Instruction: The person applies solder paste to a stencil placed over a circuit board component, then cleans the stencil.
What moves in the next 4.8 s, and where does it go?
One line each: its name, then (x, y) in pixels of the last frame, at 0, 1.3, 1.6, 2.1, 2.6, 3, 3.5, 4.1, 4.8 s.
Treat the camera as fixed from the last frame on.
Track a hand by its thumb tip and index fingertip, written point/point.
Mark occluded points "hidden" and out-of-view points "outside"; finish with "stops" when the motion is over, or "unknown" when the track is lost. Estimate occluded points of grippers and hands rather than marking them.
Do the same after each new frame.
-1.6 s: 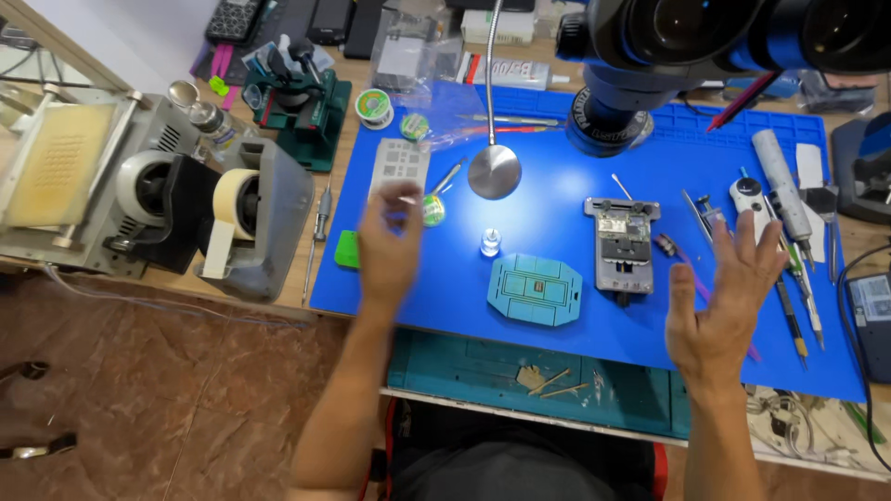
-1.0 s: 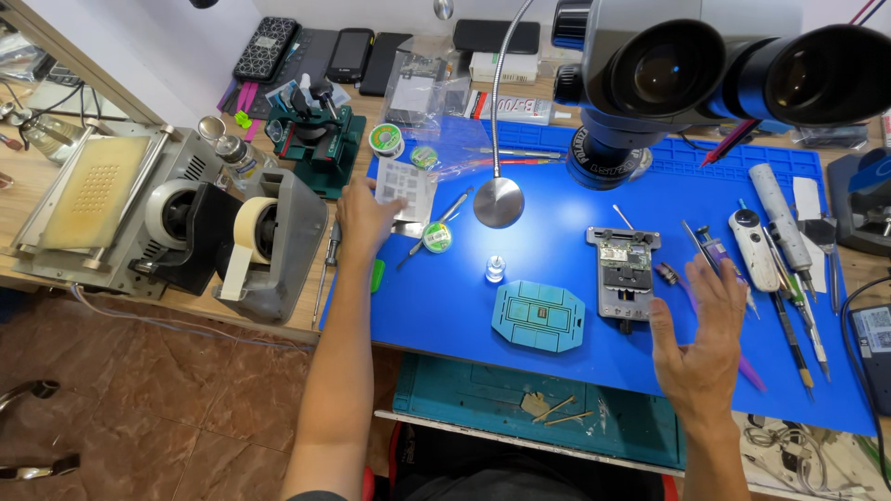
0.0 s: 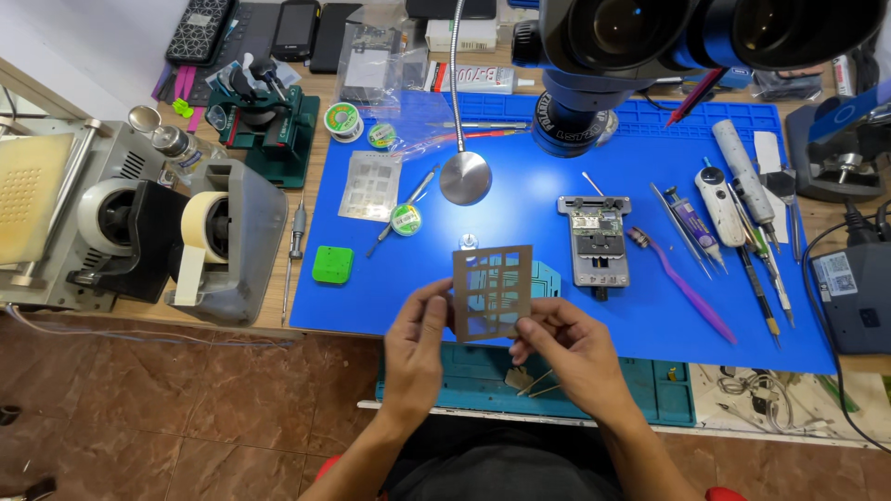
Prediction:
brownish metal stencil: (493, 294) (504, 307) (507, 308) (503, 310) (505, 307) (498, 309) (500, 309) (502, 309) (515, 312)
left hand: (437, 303)/(454, 282) (457, 312)/(467, 308) (462, 317)/(468, 309) (460, 316)/(464, 309) (375, 213)/(378, 201) (343, 210)/(340, 197) (387, 204)/(330, 183) (376, 206)/(316, 183) (360, 191)/(323, 167)
right hand: (524, 324)/(515, 310) (545, 335)/(535, 314) (546, 335)/(538, 312) (542, 337)/(533, 316) (547, 335)/(541, 315) (538, 335)/(530, 314) (539, 336)/(531, 314) (542, 337)/(534, 315) (557, 342)/(549, 318)

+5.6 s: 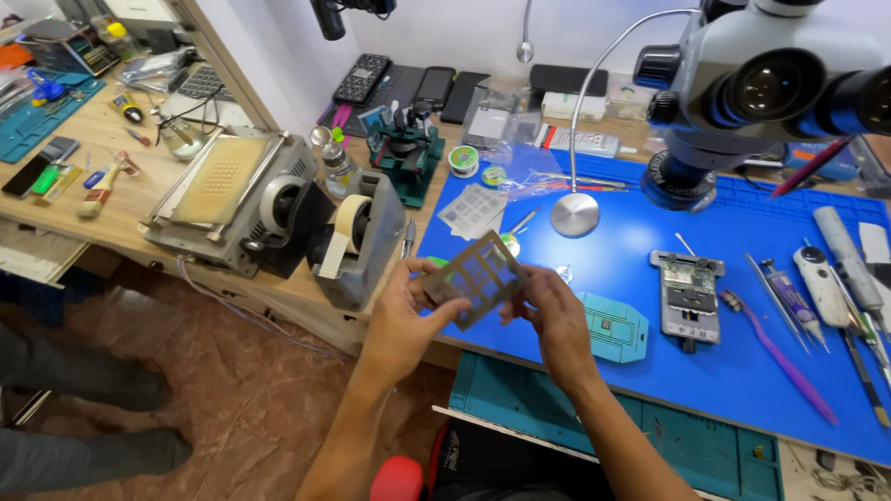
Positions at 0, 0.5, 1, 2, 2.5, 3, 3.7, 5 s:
brownish metal stencil: (476, 280) (612, 342) (632, 366) (609, 384) (620, 367) (622, 355) (622, 338) (607, 345)
left hand: (473, 307)/(440, 270) (513, 313)/(525, 352) (580, 369)/(587, 368) (562, 372)/(568, 359) (572, 378)/(572, 355) (569, 362)/(570, 339) (573, 352)/(572, 328) (564, 328)/(569, 320)
right hand: (536, 275)/(511, 270) (653, 365)/(643, 356) (676, 401)/(666, 388) (637, 423)/(630, 419) (665, 407)/(657, 374) (677, 402)/(677, 369) (674, 376)/(673, 349) (658, 357)/(652, 348)

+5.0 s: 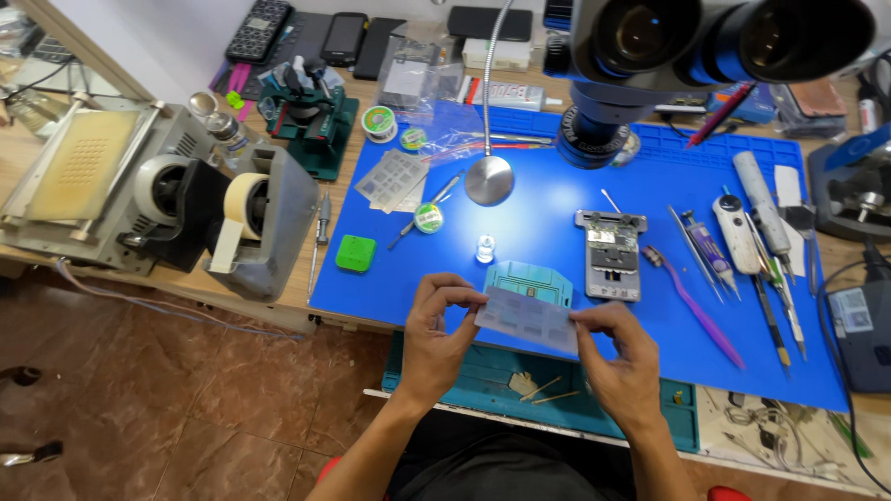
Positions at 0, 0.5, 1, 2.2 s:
brownish metal stencil: (528, 319) (488, 305) (477, 298) (477, 326)
left hand: (483, 306)/(486, 298) (437, 271)/(425, 233) (474, 329)/(438, 260) (434, 299)/(507, 294)
right hand: (580, 325)/(575, 316) (539, 329)/(537, 317) (529, 326)/(530, 306) (692, 312)/(691, 301)

